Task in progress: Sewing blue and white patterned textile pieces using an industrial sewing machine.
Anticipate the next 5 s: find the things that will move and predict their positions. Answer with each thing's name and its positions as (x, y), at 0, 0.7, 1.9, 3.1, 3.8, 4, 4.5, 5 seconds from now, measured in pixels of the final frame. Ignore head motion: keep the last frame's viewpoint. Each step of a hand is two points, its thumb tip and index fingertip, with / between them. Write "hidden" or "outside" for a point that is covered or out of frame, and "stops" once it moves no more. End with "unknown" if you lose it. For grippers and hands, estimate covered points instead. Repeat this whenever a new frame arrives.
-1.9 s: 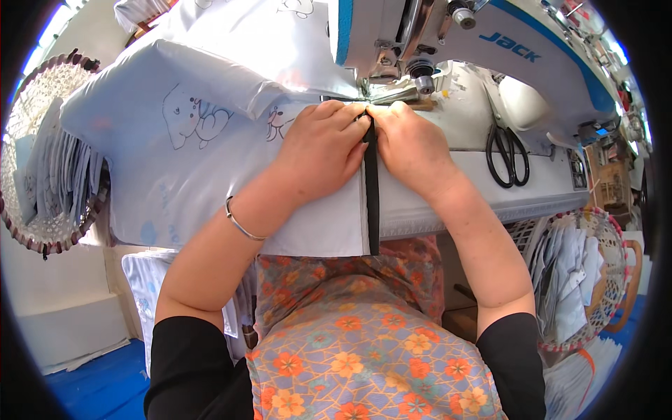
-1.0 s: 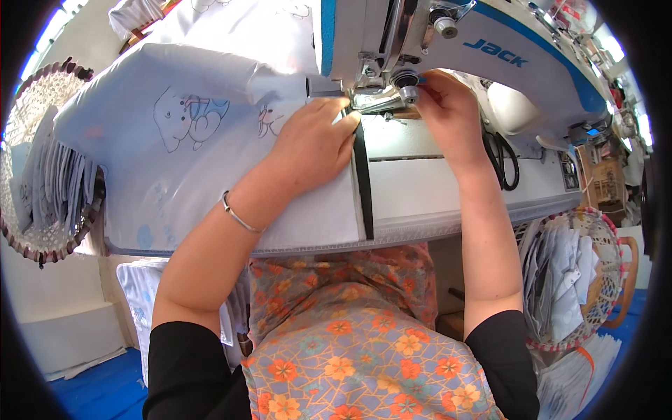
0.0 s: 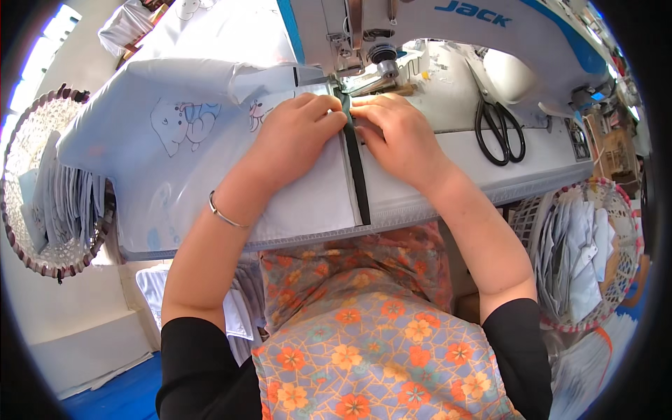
light blue cartoon-print fabric panel with black-trimmed pocket: (215, 145) (213, 143) (213, 149) (207, 127) (201, 114) (199, 100) (202, 90) (202, 88)
left hand: (329, 128)/(338, 120) (331, 154)/(342, 145) (332, 135)/(345, 114) (341, 172)/(345, 146) (330, 149)/(342, 127) (325, 129)/(338, 110) (315, 105)/(331, 91) (310, 107)/(329, 93)
right hand: (362, 126)/(354, 110) (361, 126)/(356, 111) (371, 166)/(361, 158) (377, 146)/(362, 132) (375, 137)/(360, 125) (370, 119)/(354, 109) (389, 89)/(384, 76) (398, 85)/(398, 76)

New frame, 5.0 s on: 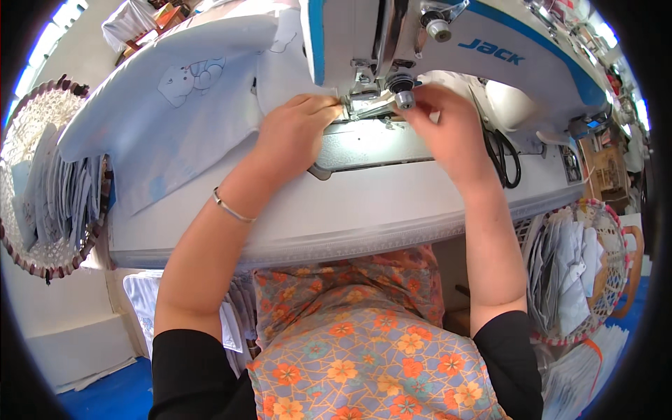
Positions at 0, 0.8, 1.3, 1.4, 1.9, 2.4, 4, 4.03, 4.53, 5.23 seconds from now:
light blue cartoon-print fabric panel with black-trimmed pocket: (208, 97) (194, 81) stops
light blue cartoon-print apron panel: (144, 297) (144, 297) (167, 345) (169, 343) (151, 341) (82, 266) (170, 224) (170, 224) (170, 224) (181, 204)
small pale blue pocket piece with black strip: hidden hidden hidden hidden hidden hidden (311, 213) (317, 205) (325, 205) (306, 199)
left hand: (315, 125)/(334, 112) (267, 151)/(256, 119) (217, 310)/(214, 288) (222, 307)/(217, 285) (111, 309)/(104, 310) (260, 13)/(244, 0) (257, 181)/(269, 175) (261, 174)/(273, 167) (270, 170)/(275, 157) (277, 154)/(279, 139)
right hand: (406, 111)/(406, 101) (405, 181)/(402, 175) (415, 168)/(411, 160) (417, 166)/(414, 159) (381, 196)/(380, 189) (220, 285)/(218, 253) (344, 193)/(343, 178) (349, 185)/(347, 174) (351, 187)/(337, 149) (347, 198)/(347, 180)

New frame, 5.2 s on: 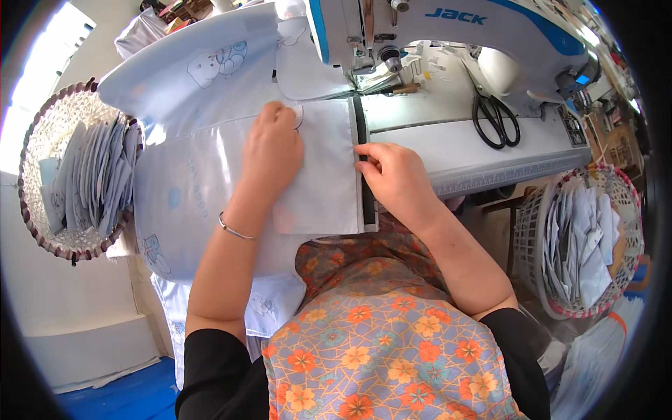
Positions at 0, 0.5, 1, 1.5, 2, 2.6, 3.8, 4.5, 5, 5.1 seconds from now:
light blue cartoon-print apron panel: (210, 184) (210, 181) (214, 183) (217, 180) (219, 179) (226, 176) (226, 168) (230, 160) (229, 160) (224, 157)
small pale blue pocket piece with black strip: (323, 168) (327, 182) (326, 186) (327, 180) (332, 172) (337, 170) (325, 141) (322, 116) (318, 113) (315, 108)
left hand: (295, 132)/(297, 119) (343, 138)/(352, 125) (345, 140)/(357, 121) (346, 138)/(358, 115) (354, 128)/(356, 113) (356, 125)/(359, 104) (351, 134)/(362, 124) (347, 141)/(362, 123) (352, 147)/(361, 123) (352, 142)/(360, 119)
right hand: (360, 164)/(358, 148) (361, 164)/(359, 149) (362, 165)/(360, 154) (382, 185)/(369, 169) (384, 164)/(377, 156) (394, 85)/(394, 78) (394, 163)/(380, 152) (390, 157)/(380, 142) (387, 161)/(375, 148) (386, 156)/(374, 143)

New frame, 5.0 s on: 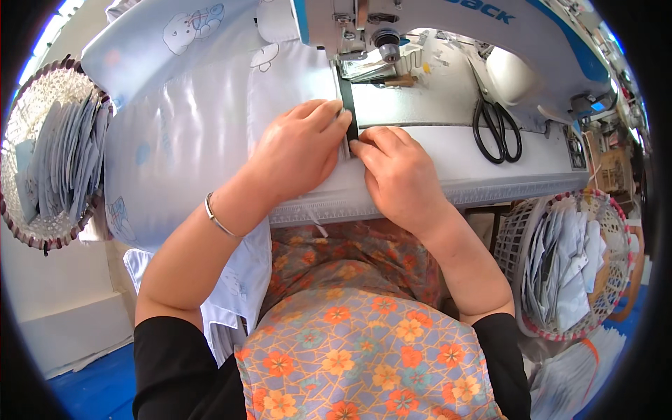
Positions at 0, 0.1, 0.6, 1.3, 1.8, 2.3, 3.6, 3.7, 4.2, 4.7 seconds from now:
light blue cartoon-print apron panel: (194, 147) (190, 144) (191, 127) (194, 115) (189, 123) (173, 158) (239, 188) (259, 180) (214, 148) (203, 153)
small pale blue pocket piece with black strip: (297, 100) (293, 93) (286, 66) (281, 46) (281, 46) (278, 41) stops
pale blue pocket piece with dog-face print: hidden hidden hidden hidden hidden hidden hidden hidden (583, 263) (586, 242)
left hand: (333, 141)/(346, 115) (333, 135)/(345, 110) (329, 98)/(339, 85) (315, 96)/(334, 83) (318, 94)/(337, 84) (244, 140)/(255, 116) (221, 71)/(220, 67) (241, 83)/(242, 74) (270, 141)/(281, 105) (264, 135)/(279, 108)
right hand: (371, 161)/(358, 145) (370, 155)/(358, 139) (365, 118)/(353, 105) (383, 82)/(377, 71) (399, 71)/(402, 68) (349, 243)/(334, 218) (346, 236)/(335, 194) (339, 211)/(335, 165) (557, 229)/(560, 223) (573, 240)/(575, 243)

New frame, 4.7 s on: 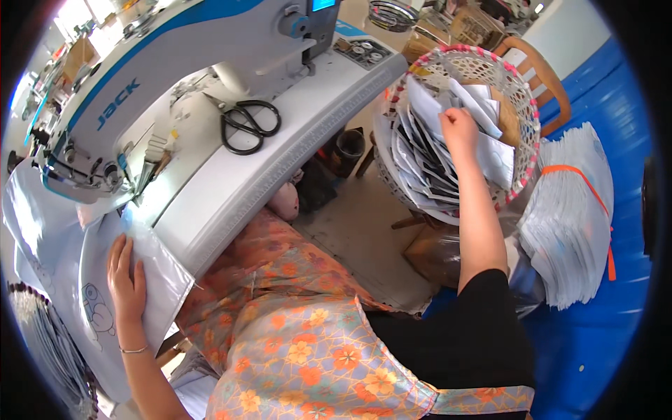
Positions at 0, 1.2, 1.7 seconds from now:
light blue cartoon-print apron panel: (110, 299) (91, 295) (89, 288)
pale blue pocket piece with dog-face print: (449, 105) (143, 286) (139, 283)
left hand: (133, 263)/(128, 240) (121, 250)/(117, 253) (121, 245)/(116, 243)
right hand: (442, 115)/(446, 115) (164, 246)/(152, 223) (166, 242)/(156, 236)

